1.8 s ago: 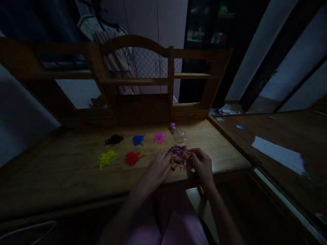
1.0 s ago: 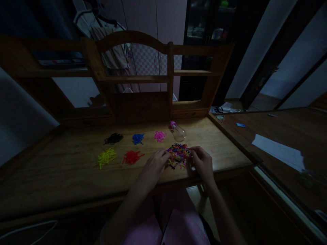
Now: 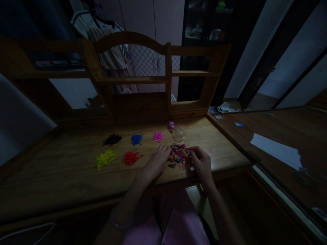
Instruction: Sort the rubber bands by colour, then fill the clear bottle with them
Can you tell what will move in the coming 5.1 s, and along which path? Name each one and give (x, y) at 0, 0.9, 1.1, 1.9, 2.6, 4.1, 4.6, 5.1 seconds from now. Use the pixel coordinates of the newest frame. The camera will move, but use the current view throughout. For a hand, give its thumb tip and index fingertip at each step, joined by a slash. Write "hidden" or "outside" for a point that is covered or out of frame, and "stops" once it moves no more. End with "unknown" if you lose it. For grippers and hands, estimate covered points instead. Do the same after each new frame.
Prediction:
left hand: (171, 156)/(173, 157) (173, 156)/(174, 154) (173, 156)/(173, 156) (171, 147)/(173, 144) (173, 154)/(172, 151) unknown
right hand: (192, 151)/(189, 151) (192, 151)/(188, 150) (192, 151)/(189, 151) (192, 151)/(188, 151) (192, 151)/(188, 151) (192, 152)/(188, 151) (192, 151)/(188, 150) (176, 166)/(173, 164)

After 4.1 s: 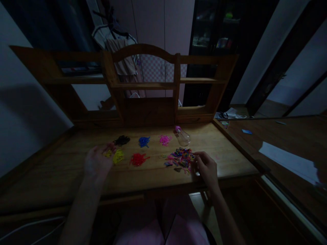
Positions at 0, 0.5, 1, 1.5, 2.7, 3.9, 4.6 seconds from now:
black rubber band: (177, 170) (177, 170) (177, 170) (177, 170) (138, 139) hidden hidden
right hand: (198, 156)/(194, 155) (198, 156)/(194, 155) (182, 170)/(179, 168) (180, 169)/(175, 168) (137, 135)/(133, 137) (182, 154)/(180, 153) (181, 151)/(182, 150)

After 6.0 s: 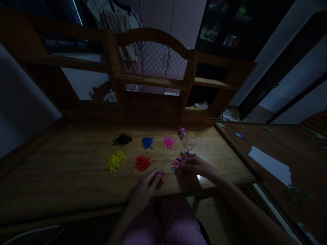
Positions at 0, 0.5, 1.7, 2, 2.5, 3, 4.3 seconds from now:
left hand: (161, 175)/(165, 176) (161, 175)/(166, 174) (161, 175)/(165, 175) (161, 175)/(166, 175) (167, 161)/(172, 159) (156, 161)/(159, 162) (116, 175)/(117, 173)
right hand: (182, 166)/(181, 168) (175, 167)/(174, 167) (172, 161)/(173, 159) (171, 160)/(173, 160) (183, 154)/(184, 154) (180, 151)/(182, 152) (163, 125)/(161, 133)

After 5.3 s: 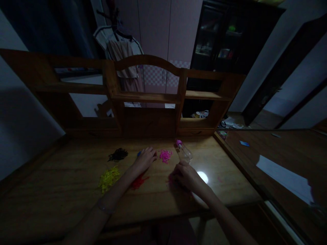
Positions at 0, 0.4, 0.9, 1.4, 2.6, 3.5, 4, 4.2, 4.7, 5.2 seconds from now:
left hand: (157, 156)/(156, 156) (151, 154)/(152, 153) (163, 160)/(166, 159) (162, 158)/(165, 158) (170, 168)/(175, 169) (166, 163)/(167, 161) (161, 155)/(162, 153) (161, 154)/(162, 153) stops
right hand: (178, 175)/(175, 173) (186, 173)/(185, 174) (172, 181)/(166, 178) (174, 174)/(172, 177) (173, 166)/(173, 165) (170, 170)/(171, 173) (160, 164)/(160, 163) (158, 161)/(156, 161) (161, 168)/(160, 168) (176, 171)/(173, 171)

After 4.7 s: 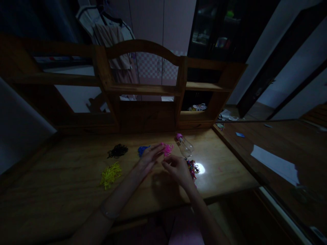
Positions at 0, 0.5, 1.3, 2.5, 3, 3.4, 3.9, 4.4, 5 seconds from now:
left hand: (164, 147)/(164, 145) (165, 149)/(165, 146) (157, 143)/(158, 142) (170, 164)/(172, 162) (137, 176)/(141, 172) (143, 203)/(148, 197) (151, 210)/(156, 208) stops
right hand: (164, 162)/(163, 163) (179, 164)/(176, 165) (178, 164)/(176, 165) (176, 179)/(176, 179) (175, 175)/(171, 174) (174, 171)/(169, 170) (183, 153)/(180, 146) (184, 176)/(183, 176) (180, 174)/(180, 174)

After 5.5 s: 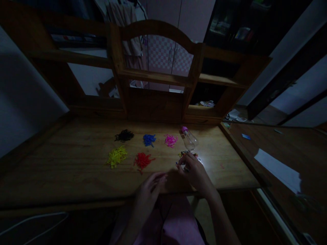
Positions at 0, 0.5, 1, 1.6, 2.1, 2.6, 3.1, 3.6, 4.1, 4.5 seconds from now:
left hand: (164, 178)/(167, 175) (165, 173)/(167, 173) (143, 165)/(141, 158) (134, 164)/(135, 161) (135, 164)/(137, 161) (136, 165)/(139, 162) stops
right hand: (181, 166)/(180, 165) (174, 172)/(174, 173) (178, 154)/(178, 159) (165, 133)/(165, 135) (183, 169)/(182, 168) (187, 163)/(186, 162) (187, 162)/(186, 161) (193, 155)/(192, 154) (183, 162)/(182, 160) (182, 159)/(182, 158)

